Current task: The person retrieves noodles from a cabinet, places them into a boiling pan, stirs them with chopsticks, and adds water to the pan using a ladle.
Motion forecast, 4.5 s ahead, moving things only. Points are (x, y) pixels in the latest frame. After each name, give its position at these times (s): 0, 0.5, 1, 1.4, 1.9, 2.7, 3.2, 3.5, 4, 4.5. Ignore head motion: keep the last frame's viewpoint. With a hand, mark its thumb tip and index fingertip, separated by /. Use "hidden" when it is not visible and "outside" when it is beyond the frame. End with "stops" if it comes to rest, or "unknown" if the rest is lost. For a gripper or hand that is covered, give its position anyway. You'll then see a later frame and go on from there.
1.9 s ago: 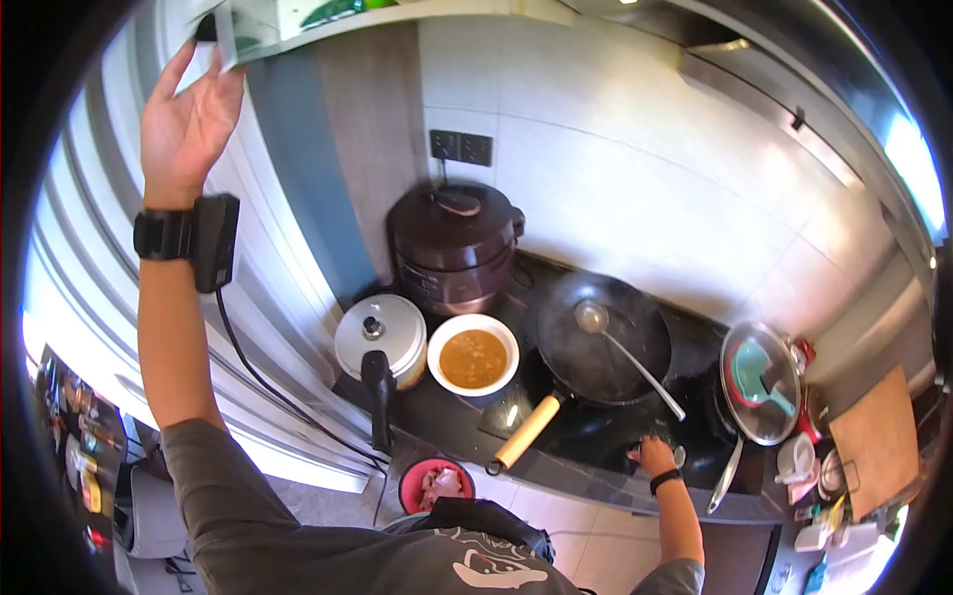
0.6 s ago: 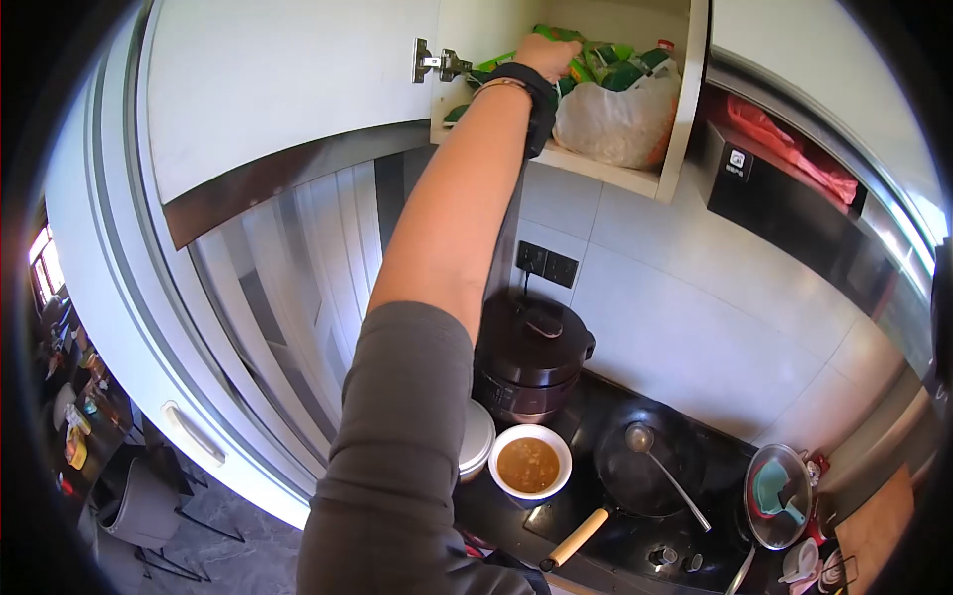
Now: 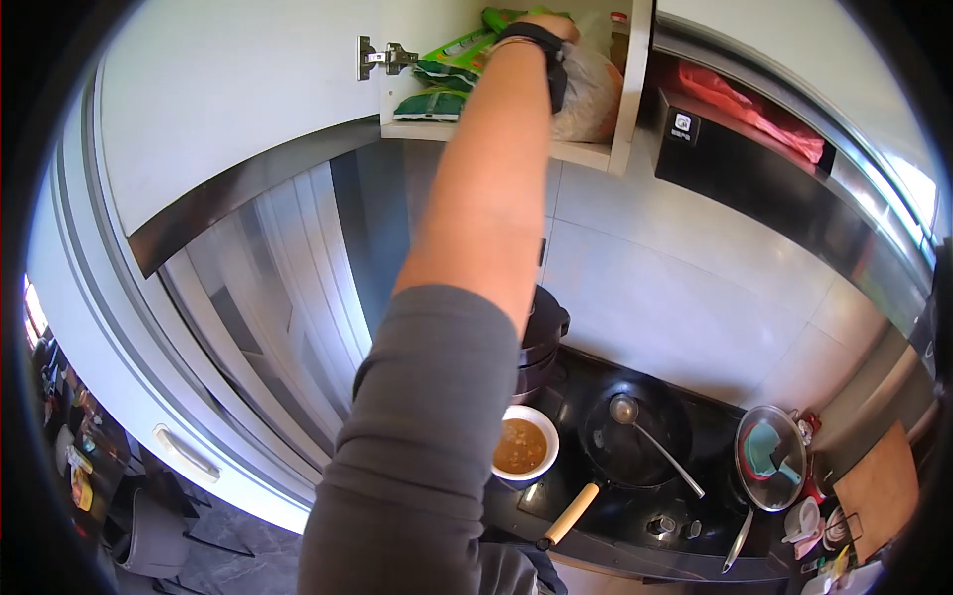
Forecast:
green noodle package: hidden (518, 73) (458, 418) (450, 490) (405, 513) (431, 525) (483, 539) (513, 540) (550, 540) (543, 538)
bunch of white noodles: hidden hidden hidden hidden hidden hidden hidden (544, 507) (583, 502) (573, 506)

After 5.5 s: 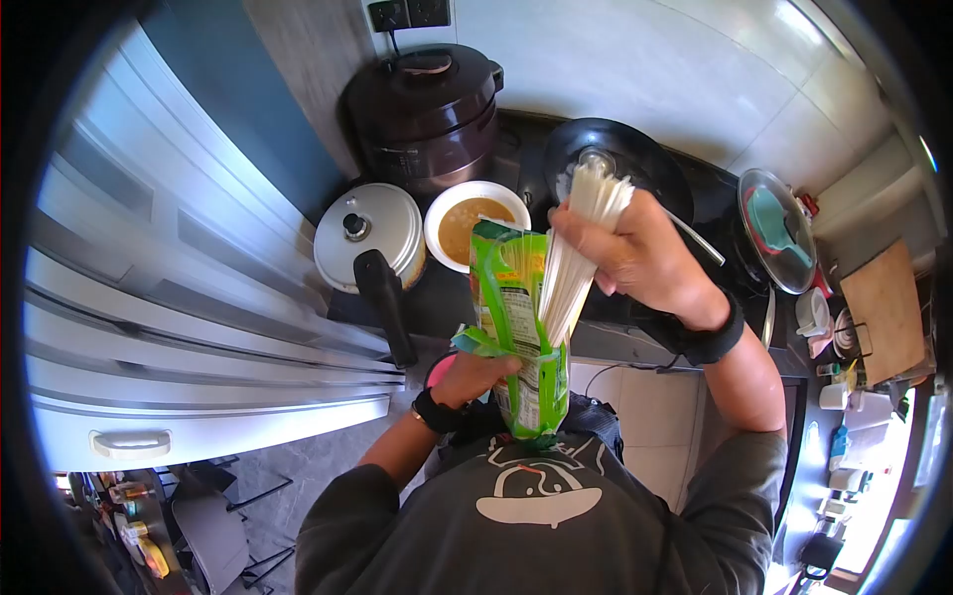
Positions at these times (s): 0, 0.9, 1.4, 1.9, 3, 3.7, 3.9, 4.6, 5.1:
green noodle package: (518, 330) (529, 315) (507, 322) (493, 332) (505, 324) (509, 333) (507, 332) (521, 328) (506, 330)
bunch of white noodles: (581, 250) (684, 162) (654, 183) (619, 186) (596, 182) stops
bunch of white noodles: hidden hidden hidden hidden hidden (524, 272) (537, 268) (668, 159) (642, 185)
left hand: (523, 362)/(529, 334) (535, 352)/(539, 327) (521, 358)/(519, 330) (508, 360)/(507, 336) (512, 365)/(514, 335) (521, 376)/(527, 340) (513, 367)/(519, 329) (533, 366)/(530, 339) (513, 366)/(512, 348)
right hand: (563, 228)/(568, 252) (744, 56)/(729, 77) (665, 121)/(676, 150) (641, 128)/(659, 152) (543, 303)/(536, 292) (514, 291)/(516, 296) (531, 290)/(537, 300) (724, 75)/(717, 94) (639, 138)/(647, 146)

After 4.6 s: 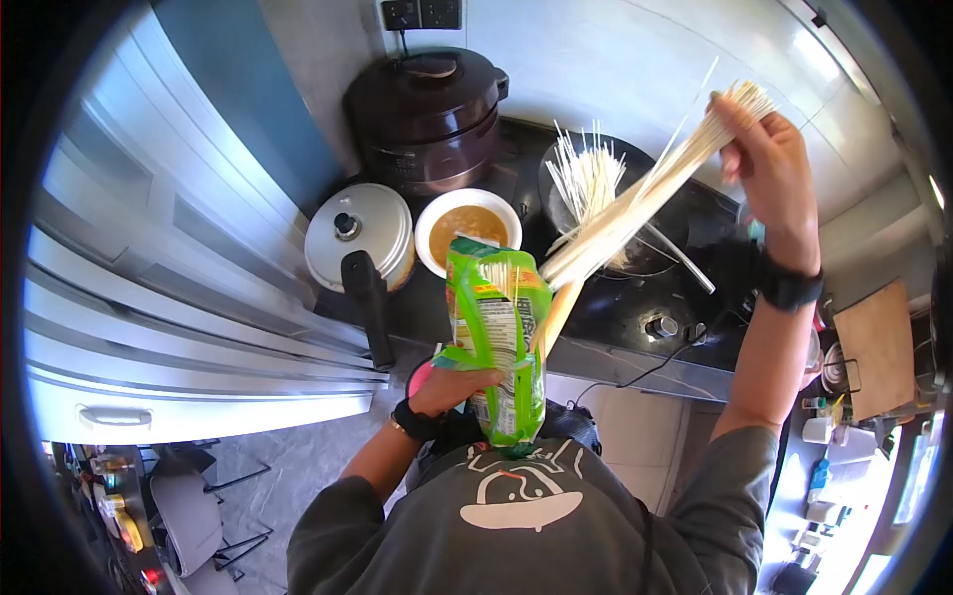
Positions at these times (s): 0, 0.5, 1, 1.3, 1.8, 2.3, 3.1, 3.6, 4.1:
green noodle package: (497, 342) (478, 345) (455, 368) (456, 375) (448, 402) (499, 401) (655, 451) (718, 423) (785, 430)
bunch of white noodles: (655, 186) (636, 207) hidden hidden hidden hidden hidden hidden hidden
long metal ladle: (658, 235) (658, 235) (666, 222) (681, 213) (704, 243) (832, 333) (776, 324) (759, 313) (759, 313)
left hand: (505, 381)/(505, 353) (487, 378)/(489, 360) (481, 384)/(479, 367) (481, 398)/(480, 380) (462, 438)/(465, 419) (521, 454)/(524, 433) (681, 483)/(676, 468) (746, 458)/(741, 446) (804, 476)/(800, 467)
right hand: (723, 102)/(714, 121) (637, 159)/(646, 168) (686, 265)/(693, 287) (699, 262)/(704, 263) (707, 317)/(717, 312) (799, 399)/(787, 398) (770, 350)/(759, 354) (789, 451)/(762, 433) (782, 491)/(785, 475)

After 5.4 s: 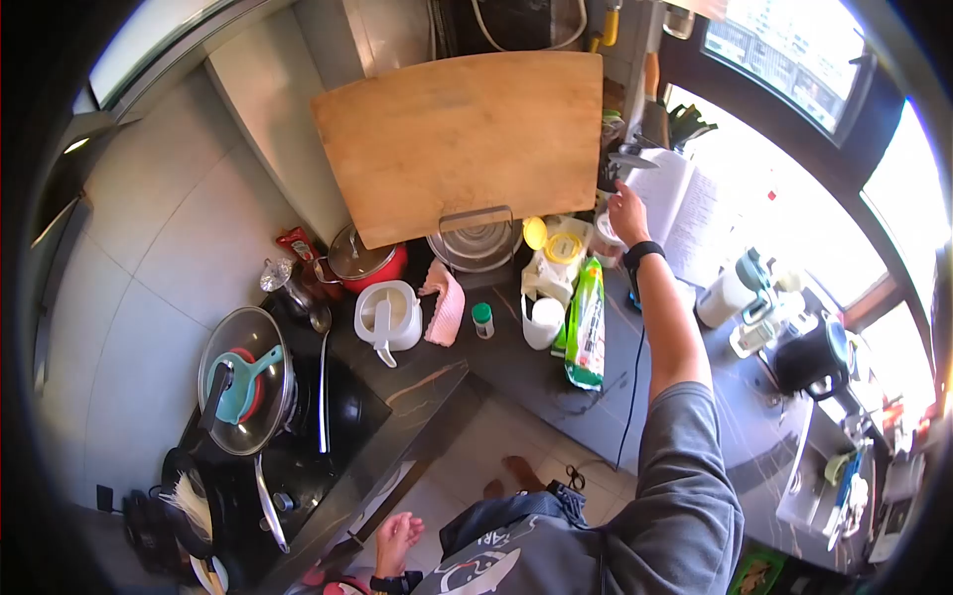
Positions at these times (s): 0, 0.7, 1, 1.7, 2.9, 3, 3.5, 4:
pair of dark chopsticks: hidden hidden (606, 123) outside (191, 535) (189, 531) (174, 547) (179, 540)
right hand: (613, 200)/(616, 181) (603, 162)/(604, 158) (603, 131)/(604, 127) outside (184, 530)/(188, 526) (180, 523)/(184, 520) (169, 543)/(172, 536) (171, 536)/(177, 532)

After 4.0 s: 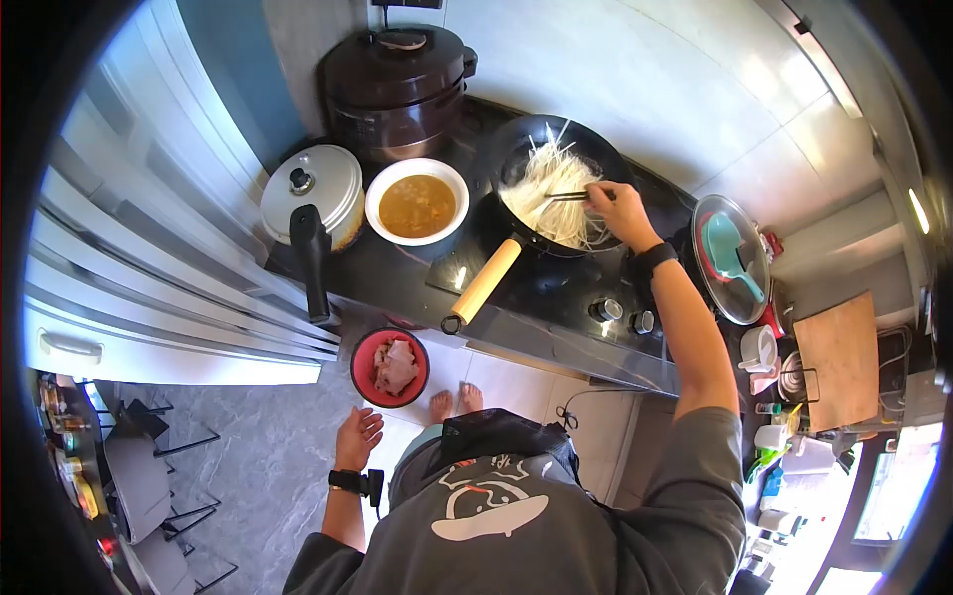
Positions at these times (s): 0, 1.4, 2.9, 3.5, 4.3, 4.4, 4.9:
pair of dark chopsticks: (578, 195) (600, 208) (616, 190) (594, 181) (597, 193) (592, 202) (635, 169)
left hand: (352, 408)/(370, 411) (373, 447)/(379, 451) (365, 459)/(373, 462) stops
right hand: (594, 188)/(590, 193) (621, 197)/(616, 202) (623, 174)/(624, 178) (611, 168)/(606, 179) (602, 183)/(602, 188) (607, 179)/(606, 189) (628, 167)/(626, 176)

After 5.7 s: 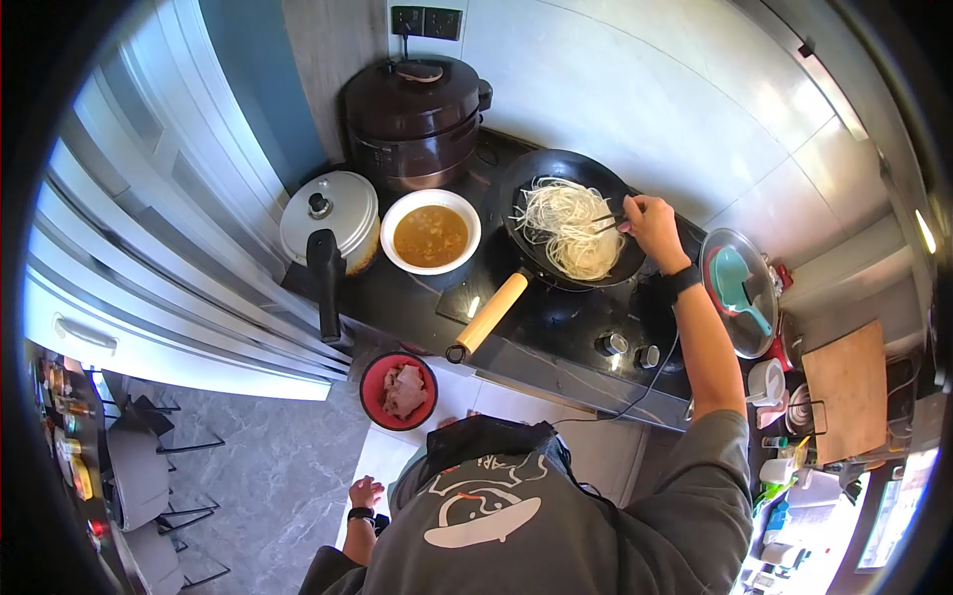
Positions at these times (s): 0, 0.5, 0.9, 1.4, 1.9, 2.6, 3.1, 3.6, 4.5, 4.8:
pair of dark chopsticks: (614, 220) (594, 239) (604, 226) (593, 236) (706, 328) (808, 441) (781, 354) (794, 366) (741, 586) outside
glass lid with black handle: (739, 292) (739, 292) (739, 292) (739, 292) (739, 292) (739, 292) (748, 299) (764, 269) (746, 306) (746, 306)
teal plastic water scoop: (731, 281) (731, 281) (731, 281) (731, 281) (731, 281) (731, 281) (731, 281) (754, 278) (780, 541) outside
left hand: (367, 476)/(373, 479) (376, 486)/(378, 487) (371, 481)/(374, 483) (362, 473)/(365, 474) (421, 432)/(422, 438) (758, 299)/(743, 298) (763, 281)/(761, 289) (776, 258)/(774, 266) (727, 255)/(706, 251) (737, 549)/(727, 550)
right hand: (625, 200)/(629, 211) (605, 218)/(605, 231) (609, 214)/(608, 229) (612, 223)/(609, 234) (720, 354)/(717, 345) (809, 431)/(804, 430) (778, 358)/(783, 347) (766, 330)/(772, 334) (741, 577)/(738, 587) outside

